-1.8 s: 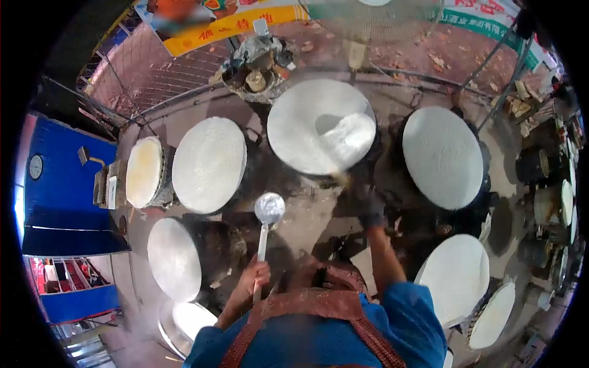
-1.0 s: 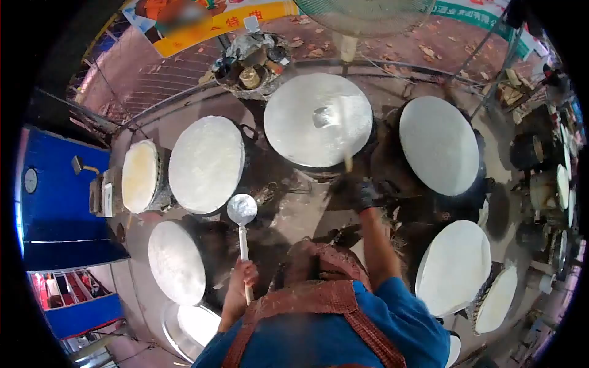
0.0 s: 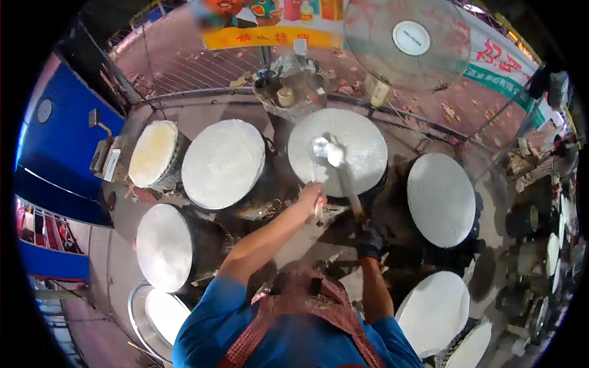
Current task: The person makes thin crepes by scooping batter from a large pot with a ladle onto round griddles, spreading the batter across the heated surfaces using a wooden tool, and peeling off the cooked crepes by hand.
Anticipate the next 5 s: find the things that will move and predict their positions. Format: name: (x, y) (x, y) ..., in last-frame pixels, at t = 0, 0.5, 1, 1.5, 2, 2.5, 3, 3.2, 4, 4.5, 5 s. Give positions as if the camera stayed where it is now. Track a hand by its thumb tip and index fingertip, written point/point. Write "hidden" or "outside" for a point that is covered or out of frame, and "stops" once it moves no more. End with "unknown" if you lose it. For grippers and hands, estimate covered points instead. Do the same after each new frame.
metal ladle with white handle: (319, 170) (291, 211) (322, 310) (355, 349) (354, 334) (357, 338) (365, 344) (353, 338) (310, 301) (333, 319) (372, 342)
long flat wooden spreader: (348, 184) (332, 199) (408, 347) outside hidden hidden outside outside (458, 274) hidden outside
thin round crepe: outside outside outside outside outside outside (469, 355) (470, 365) (470, 365) (470, 365) hidden
thin round crepe: (433, 313) (433, 313) (433, 313) (433, 313) (433, 313) (433, 313) (433, 313) (433, 313) (434, 318) (507, 320) (467, 352)
left hand: (323, 186)/(318, 185) (280, 227)/(276, 234) (303, 314)/(312, 318) (335, 347)/(340, 355) (334, 337)/(342, 341) (337, 345)/(344, 346) (347, 357)/(353, 355) (337, 350)/(345, 350) (295, 312)/(296, 318) (315, 332)/(321, 332) (355, 353)/(361, 353)
right hand: (362, 226)/(369, 220) (339, 265)/(345, 259) outside outside unknown

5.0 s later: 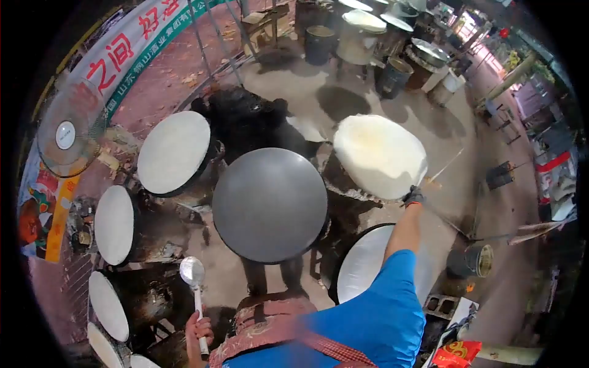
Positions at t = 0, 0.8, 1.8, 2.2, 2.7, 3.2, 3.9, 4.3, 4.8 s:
metal ladle with white handle: (197, 293) outside outside hidden hidden outside (404, 289) (402, 283) (322, 313)
long flat wooden spreader: (444, 168) (167, 258) outside hidden outside outside (427, 317) (419, 297) (409, 309)
left hand: (196, 312)/(204, 308) outside outside unknown
right hand: (413, 184)/(409, 186) (201, 266)/(198, 258) outside outside outside outside (412, 350)/(410, 348) (403, 322)/(404, 317) (405, 334)/(405, 328)

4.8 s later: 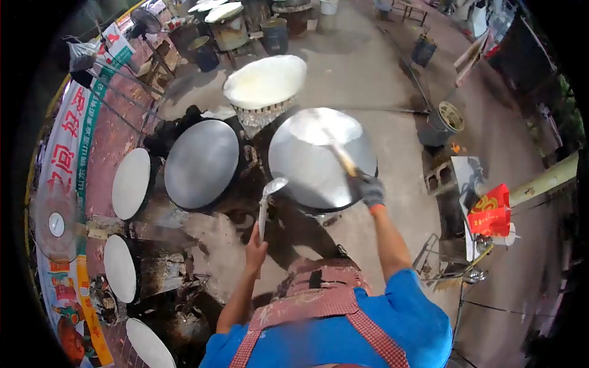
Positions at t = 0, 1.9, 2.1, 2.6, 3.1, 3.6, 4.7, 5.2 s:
metal ladle with white handle: (265, 202) (262, 256) (261, 263) (263, 279) (252, 291) (236, 299) (260, 282) (284, 267)
long flat wooden spreader: (339, 152) (321, 124) (325, 163) (335, 173) (352, 189) (319, 223) (324, 210) (367, 140)
left hand: (264, 248)/(256, 228) (289, 279)/(267, 272) (289, 285)/(266, 278) (291, 296)/(271, 292) (276, 310)/(258, 304) (255, 324)/(246, 315) (267, 313)/(267, 298) (297, 299)/(294, 291)
right hand: (359, 178)/(357, 174) (362, 138)/(357, 138) (367, 158)/(364, 159) (376, 155)/(376, 157) (405, 175)/(404, 173) (339, 251)/(340, 241) (355, 230)/(357, 226) (387, 173)/(386, 178)

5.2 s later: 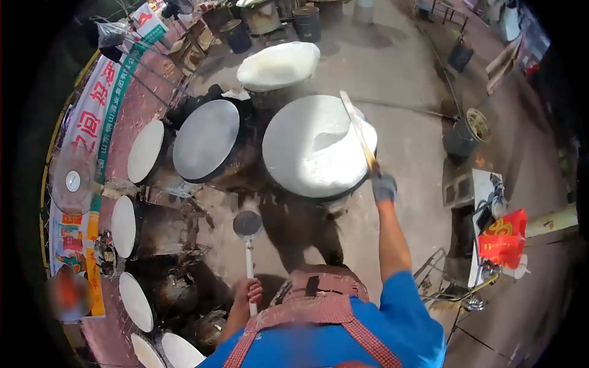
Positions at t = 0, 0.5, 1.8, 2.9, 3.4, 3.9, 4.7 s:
metal ladle with white handle: (248, 247) (223, 249) (253, 192) (166, 290) (164, 317) (164, 315) (181, 337)
long flat wooden spreader: (359, 131) (369, 149) (305, 179) (147, 237) (129, 257) (142, 259) (146, 340)
left hand: (253, 281)/(252, 272) (230, 278)/(232, 270) (257, 210)/(260, 212) (175, 296)/(178, 300) (171, 316)/(169, 314) (168, 311)/(165, 309) (187, 335)/(185, 334)
right hand: (375, 169)/(377, 175) (364, 192)/(364, 195) (322, 230)/(327, 218) (169, 235)/(173, 235) (140, 244)/(143, 234) (140, 232)/(139, 226) (146, 319)/(142, 315)

